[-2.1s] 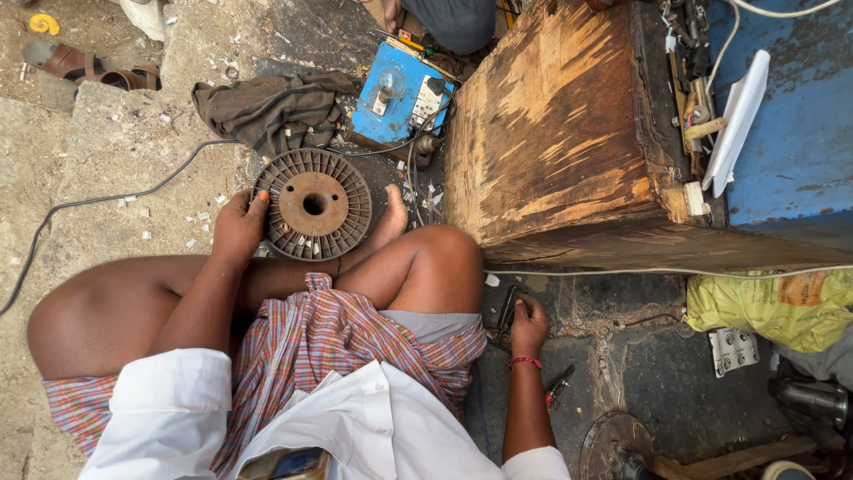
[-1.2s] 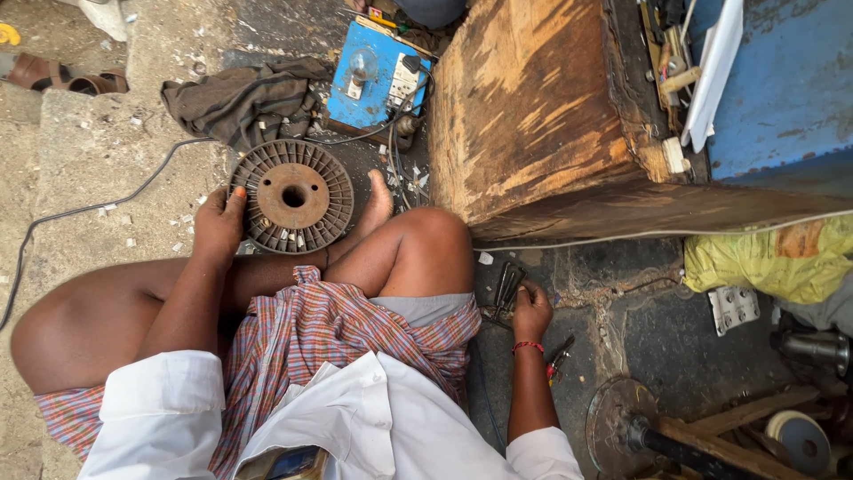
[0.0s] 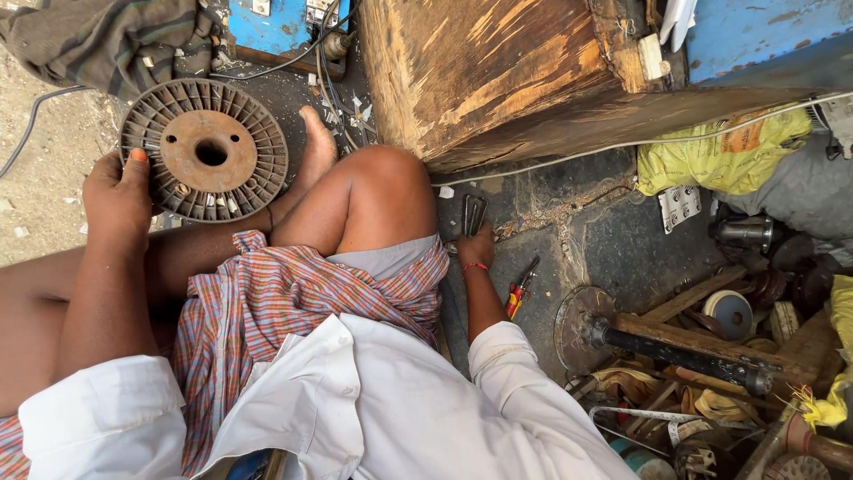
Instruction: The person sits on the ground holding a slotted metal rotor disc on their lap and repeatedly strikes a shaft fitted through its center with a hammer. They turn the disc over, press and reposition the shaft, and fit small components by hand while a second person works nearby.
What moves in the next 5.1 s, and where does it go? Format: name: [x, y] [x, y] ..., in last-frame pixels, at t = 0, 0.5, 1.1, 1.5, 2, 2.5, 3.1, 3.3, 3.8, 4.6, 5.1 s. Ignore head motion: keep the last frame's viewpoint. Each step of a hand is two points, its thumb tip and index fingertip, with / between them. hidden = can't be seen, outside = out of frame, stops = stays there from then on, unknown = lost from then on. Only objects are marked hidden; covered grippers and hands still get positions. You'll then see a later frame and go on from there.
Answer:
slotted metal rotor disc with shaft: hidden hidden hidden hidden outside outside [147, 57] [146, 153] [82, 199] outside outside
small piece of sandpaper: hidden hidden hidden hidden hidden hidden hidden hidden [555, 207] [384, 187] hidden
left hand: [140, 145]/[146, 146] [142, 143]/[130, 144] [156, 173]/[147, 171] [114, 155]/[99, 152] [118, 148]/[109, 146] [118, 140]/[108, 139] [56, 107]/[96, 72] [46, 153]/[104, 106] unknown
right hand: [459, 234]/[485, 213] [466, 244]/[482, 234] [463, 246]/[477, 240] [470, 189]/[472, 175] [261, 79]/[256, 45] outside [203, 64]/[202, 28] [177, 186]/[181, 138] [542, 208]/[541, 200] [373, 188]/[372, 169] [232, 107]/[240, 110]

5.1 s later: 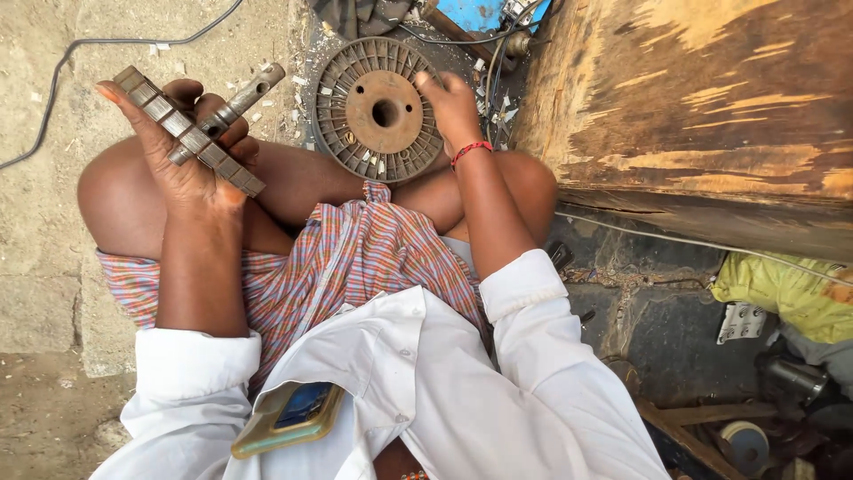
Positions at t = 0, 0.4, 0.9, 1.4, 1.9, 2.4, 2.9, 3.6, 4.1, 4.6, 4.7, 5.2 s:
ribbed spool with rusty center plate: [382, 112] [401, 16] [385, 61] [449, 40] [256, 52] [258, 54] [355, 103] [434, 26] [401, 61] stops
slotted metal rotor disc with shaft: [192, 136] [177, 135] [180, 129] [166, 134] [129, 144] [141, 163] [143, 148] [158, 129] [185, 147] [202, 145] [208, 144] [214, 141]
left hand: [100, 100]/[192, 106] [83, 103]/[175, 103] [83, 103]/[169, 98] [64, 107]/[158, 94] [68, 125]/[127, 105] [85, 125]/[131, 110] [90, 126]/[142, 113] [74, 113]/[159, 106] [95, 118]/[185, 117] [99, 112]/[190, 100] [101, 108]/[189, 96] [110, 107]/[194, 100]
right hand: [420, 66]/[418, 70] outside [441, 14]/[436, 25] [523, 28]/[505, 37] [335, 7]/[330, 13] [338, 15]/[329, 13] [422, 56]/[418, 63] outside/[490, 1] [458, 20]/[457, 29] [332, 141]/[343, 154] [325, 146]/[332, 167] [314, 156]/[323, 163]

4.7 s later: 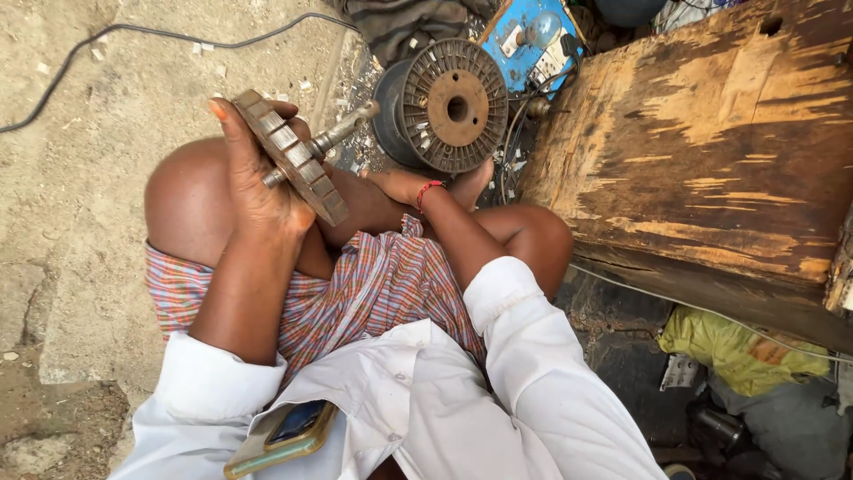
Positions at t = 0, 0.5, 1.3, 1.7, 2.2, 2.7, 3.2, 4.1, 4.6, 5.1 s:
slotted metal rotor disc with shaft: [292, 159] [294, 156] [317, 122] [388, 123] [456, 122] [458, 114] [444, 126] [454, 125] stops
small piece of sandpaper: hidden hidden hidden [469, 53] [515, 108] [512, 112] [487, 119] [457, 167] [453, 176] [452, 180]
left hand: [207, 112]/[280, 112] [212, 111]/[281, 115] [263, 85]/[302, 71] [362, 70]/[381, 79] [461, 59]/[447, 74] [479, 53]/[462, 74] [461, 89]/[429, 72] [454, 140]/[449, 155] [448, 170]/[449, 169] [456, 179]/[450, 152]
right hand: [358, 169]/[357, 189] [344, 177]/[348, 184] [495, 75]/[507, 53] [472, 43]/[471, 36] [516, 109]/[516, 106] [505, 110]/[505, 107] [490, 117]/[489, 114] [463, 194]/[475, 172] [467, 179]/[465, 177] [466, 179]/[459, 173]

